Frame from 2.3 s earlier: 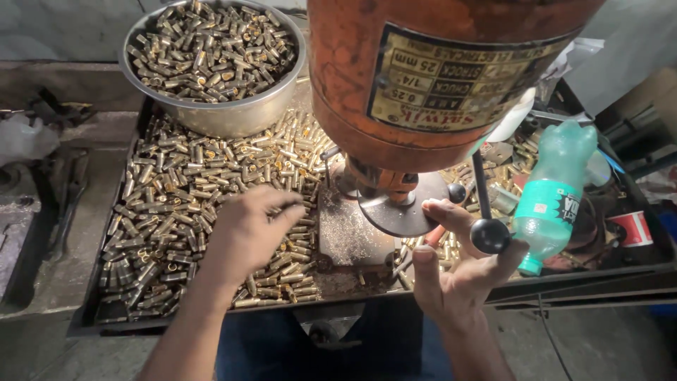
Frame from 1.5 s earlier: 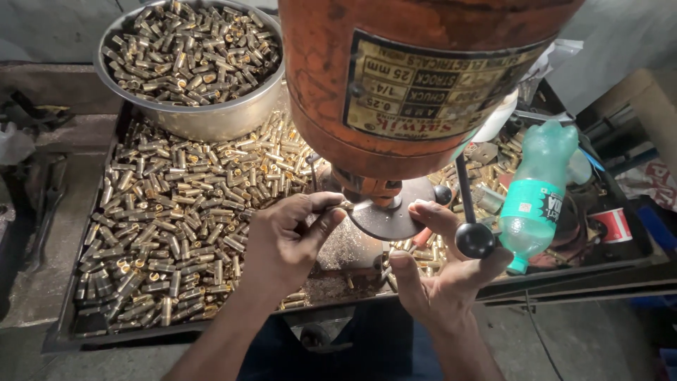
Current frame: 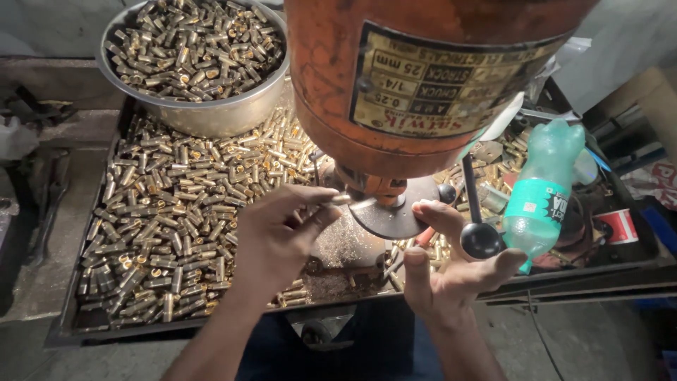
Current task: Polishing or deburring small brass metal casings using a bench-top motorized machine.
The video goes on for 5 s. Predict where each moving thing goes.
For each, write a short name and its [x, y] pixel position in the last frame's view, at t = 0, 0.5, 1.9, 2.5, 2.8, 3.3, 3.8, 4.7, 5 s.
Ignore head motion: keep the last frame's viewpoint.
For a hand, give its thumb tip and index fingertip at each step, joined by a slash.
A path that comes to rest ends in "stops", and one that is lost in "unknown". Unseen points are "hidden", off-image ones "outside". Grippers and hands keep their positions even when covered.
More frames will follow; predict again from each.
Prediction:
feed lever with black ball knob: [479, 232] [479, 229] [454, 221] [446, 211] [462, 223] [477, 233] [478, 232] [473, 234] [451, 225]
left hand: [333, 214]/[333, 197] [306, 249]/[307, 225] [350, 208]/[344, 194] [350, 209]/[343, 195] [349, 210]/[344, 195] [245, 196]/[249, 196] [281, 215]/[284, 213] [349, 214]/[344, 201] [351, 214]/[345, 199]
right hand: [410, 249]/[520, 243] [408, 249]/[520, 237] [409, 243]/[478, 236] [422, 240]/[471, 225] [411, 242]/[480, 232] [400, 250]/[511, 240] [402, 247]/[514, 237] [397, 248]/[509, 245] [404, 244]/[471, 239]

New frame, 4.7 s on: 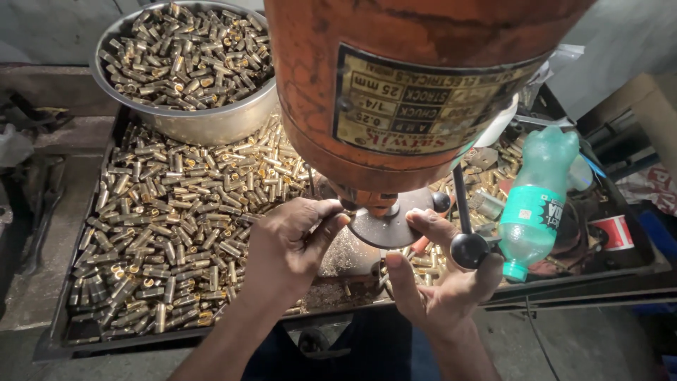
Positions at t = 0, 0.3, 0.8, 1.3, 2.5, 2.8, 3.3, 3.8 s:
feed lever with black ball knob: [468, 240] [445, 231] [439, 224] [468, 238] [469, 242] [468, 243] [469, 244] [441, 234]
small brass casing: hidden hidden hidden hidden hidden [302, 213] [342, 216] [341, 220]
left hand: [344, 221]/[339, 208] [346, 220]/[340, 205] [345, 222]/[339, 207] [333, 227]/[332, 210] [239, 223]/[240, 224] [286, 218]/[294, 205] [344, 225]/[339, 210] [345, 229]/[339, 215]
right hand: [392, 254]/[502, 251] [399, 250]/[465, 246] [409, 247]/[459, 236] [393, 256]/[506, 245] [395, 255]/[496, 233] [392, 255]/[492, 231] [397, 255]/[502, 245] [407, 253]/[464, 241]

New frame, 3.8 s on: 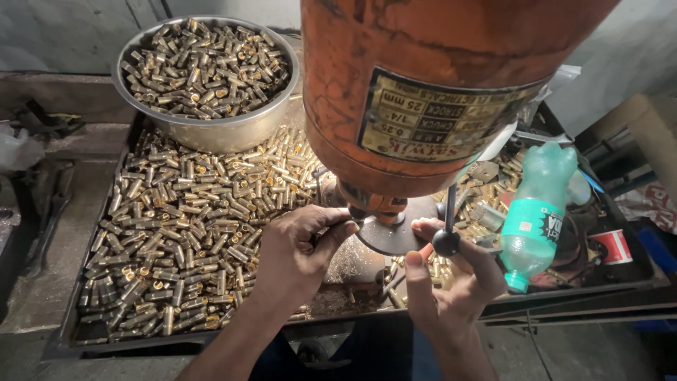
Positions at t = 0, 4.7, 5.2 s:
feed lever with black ball knob: [446, 235] [489, 268] [489, 268]
left hand: [355, 229]/[349, 216] [278, 156]/[278, 157] [285, 138]/[279, 145]

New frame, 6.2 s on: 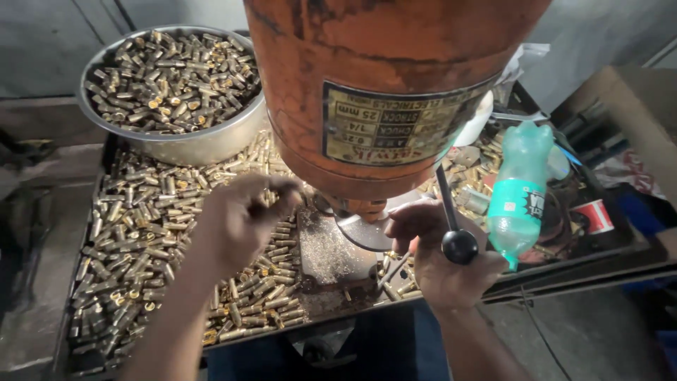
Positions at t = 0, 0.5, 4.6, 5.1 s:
small brass casing: [300, 190] [327, 221] hidden hidden
left hand: [294, 199]/[295, 187] [327, 228]/[324, 213] [170, 93]/[166, 91] [169, 91]/[166, 87]

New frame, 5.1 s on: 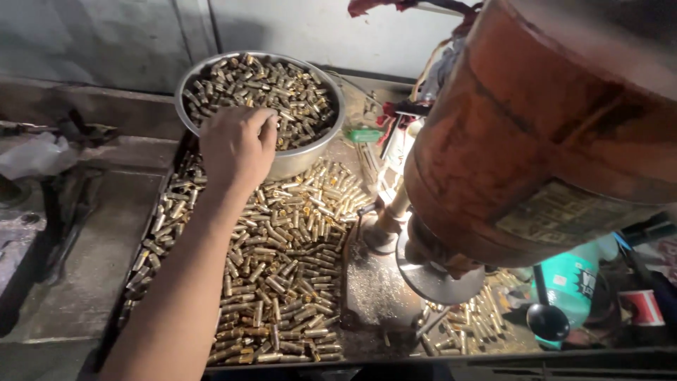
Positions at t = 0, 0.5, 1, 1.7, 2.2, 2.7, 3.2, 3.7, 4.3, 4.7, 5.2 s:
feed lever with black ball knob: [546, 313] [546, 313] [554, 316] [545, 318] [542, 319] [508, 302] [534, 320] [535, 320] [540, 321] stops
small brass casing: hidden hidden hidden [367, 234] [411, 271] [414, 273] [415, 274] [319, 116] hidden hidden hidden
left hand: [272, 119]/[269, 116] [314, 227]/[323, 216] [334, 246]/[335, 223] [362, 239]/[362, 229] [409, 278]/[405, 263] [410, 279]/[403, 267] [409, 280]/[405, 267] [318, 132]/[320, 109] [329, 143]/[329, 127] [341, 172]/[340, 168] [327, 219]/[330, 211]

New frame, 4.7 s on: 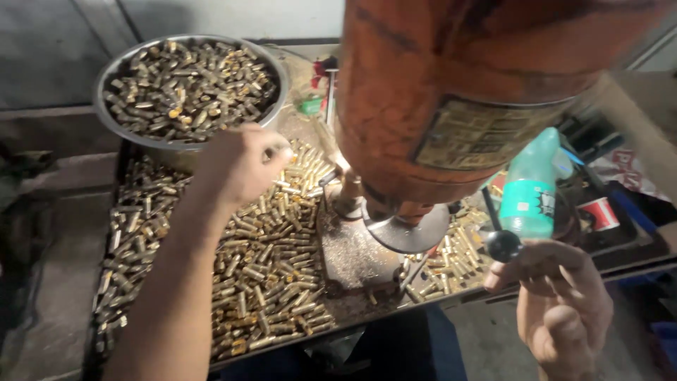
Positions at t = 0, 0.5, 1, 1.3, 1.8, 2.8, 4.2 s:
feed lever with black ball knob: [500, 237] [500, 237] [500, 237] [500, 237] [501, 236] [472, 229] [498, 239]
small brass casing: hidden hidden hidden [310, 191] [369, 214] [372, 221] [369, 222]
left hand: [282, 141]/[281, 137] [285, 194]/[286, 185] [280, 182]/[276, 179] [303, 196]/[305, 197] [365, 225]/[370, 211] [366, 233]/[365, 227] [362, 236]/[363, 221]
right hand: [576, 317]/[536, 253] [541, 321]/[509, 268] [538, 296]/[492, 230] [572, 271]/[470, 207] [570, 270]/[466, 205] [487, 233]/[469, 186] [551, 271]/[460, 194]

